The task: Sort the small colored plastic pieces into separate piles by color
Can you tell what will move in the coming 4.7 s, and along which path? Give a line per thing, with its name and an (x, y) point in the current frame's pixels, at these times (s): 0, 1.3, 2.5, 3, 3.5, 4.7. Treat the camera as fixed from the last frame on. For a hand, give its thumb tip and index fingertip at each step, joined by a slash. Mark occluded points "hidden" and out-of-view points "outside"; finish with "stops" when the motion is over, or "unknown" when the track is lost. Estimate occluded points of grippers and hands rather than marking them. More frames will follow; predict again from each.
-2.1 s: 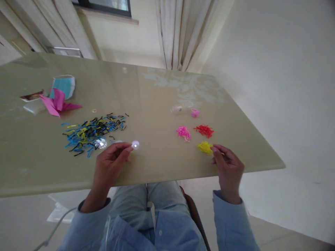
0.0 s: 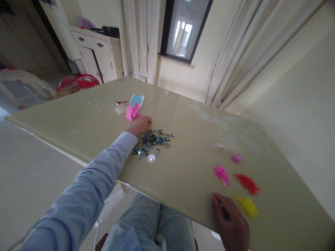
small pale pink plastic piece: hidden (164, 140) (226, 174) hidden hidden hidden
left hand: (149, 125)/(150, 125) (164, 139)/(164, 138) (224, 174)/(227, 176) (208, 170)/(210, 172) (175, 168)/(177, 170) (173, 166)/(177, 168)
right hand: (214, 200)/(213, 196) (216, 201)/(213, 197) (216, 202)/(210, 198) (217, 201)/(212, 198) (193, 157)/(189, 154) (157, 134)/(155, 136)

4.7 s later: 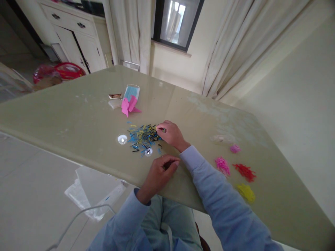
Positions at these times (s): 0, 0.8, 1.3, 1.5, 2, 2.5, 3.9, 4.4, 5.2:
small yellow plastic piece: (156, 127) (191, 142) (217, 161) (221, 163) (257, 196) hidden hidden hidden hidden
left hand: (178, 162)/(181, 163) (178, 162)/(179, 161) (179, 162)/(178, 160) (179, 162)/(177, 160) (179, 163)/(177, 159) (179, 162)/(177, 160) (137, 135)/(138, 134) (136, 134)/(136, 132) (168, 153)/(164, 148)
right hand: (157, 129)/(156, 131) (192, 143)/(188, 142) (218, 162)/(212, 161) (222, 166)/(217, 164) (262, 196)/(257, 193) (258, 197)/(253, 195) (222, 190)/(218, 187) stops

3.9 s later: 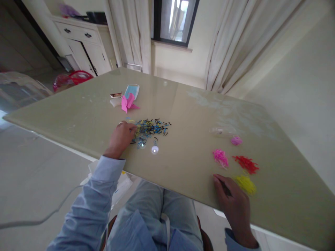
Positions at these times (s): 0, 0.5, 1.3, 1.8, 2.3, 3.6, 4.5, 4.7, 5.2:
small yellow plastic piece: hidden hidden (158, 140) (195, 155) (217, 160) hidden hidden hidden hidden
left hand: (135, 128)/(136, 128) (132, 127)/(134, 126) (158, 142)/(155, 138) (196, 161)/(190, 154) (220, 167)/(214, 159) (202, 169)/(204, 169) (177, 163)/(179, 163) (174, 157)/(175, 155) (172, 157)/(172, 154)
right hand: (216, 179)/(214, 178) (215, 178)/(214, 177) (216, 178)/(214, 177) (217, 179)/(213, 178) (219, 182)/(214, 179) (236, 191)/(233, 186) (145, 138)/(141, 132) (139, 137)/(134, 133) (137, 134)/(138, 136)

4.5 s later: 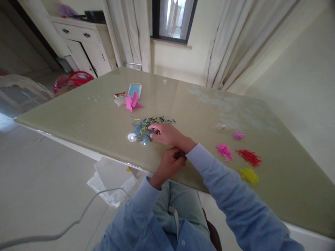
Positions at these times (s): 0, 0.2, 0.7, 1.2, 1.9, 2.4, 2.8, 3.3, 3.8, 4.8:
small yellow plastic piece: hidden hidden hidden (149, 132) (210, 154) (225, 159) (227, 161) (254, 172) hidden hidden
left hand: (184, 158)/(186, 157) (181, 152)/(181, 150) (179, 152)/(179, 149) (185, 160)/(188, 164) (190, 159)/(191, 157) (190, 158)/(191, 156) (190, 158)/(191, 156) (190, 159)/(191, 157) (189, 159)/(191, 157) (143, 129)/(144, 127)
right hand: (152, 135)/(148, 130) (146, 134)/(141, 131) (144, 132)/(145, 134) (150, 132)/(149, 134) (214, 158)/(207, 160) (228, 163)/(218, 164) (230, 164)/(220, 165) (257, 174)/(255, 173) (241, 171)/(238, 168) (205, 167)/(202, 166)

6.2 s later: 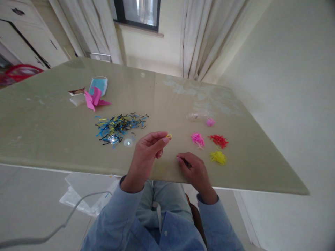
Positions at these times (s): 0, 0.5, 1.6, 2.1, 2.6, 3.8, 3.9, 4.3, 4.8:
small yellow plastic piece: (170, 135) (184, 137) hidden hidden hidden hidden hidden hidden hidden
left hand: (170, 139)/(168, 135) (186, 141)/(182, 138) (221, 151)/(220, 157) (211, 148)/(216, 147) (163, 150)/(165, 150) (148, 147)/(152, 147) stops
right hand: (179, 158)/(176, 159) (180, 159)/(176, 159) (177, 166)/(174, 156) (178, 163)/(174, 160) (179, 158)/(175, 158) (135, 118)/(137, 122) (135, 118)/(137, 122) (140, 117)/(141, 119) (150, 121)/(148, 123)

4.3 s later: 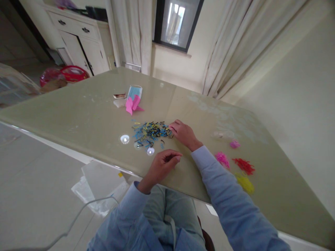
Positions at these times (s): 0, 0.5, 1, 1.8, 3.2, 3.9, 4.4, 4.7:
small yellow plastic piece: hidden (180, 133) (183, 131) (217, 151) hidden hidden hidden hidden
right hand: (170, 128)/(169, 129) (179, 132)/(177, 134) (187, 134)/(185, 136) (220, 157)/(214, 157) (238, 181)/(233, 176) (251, 178)/(241, 173) (253, 179)/(244, 177) (252, 177)/(242, 173)

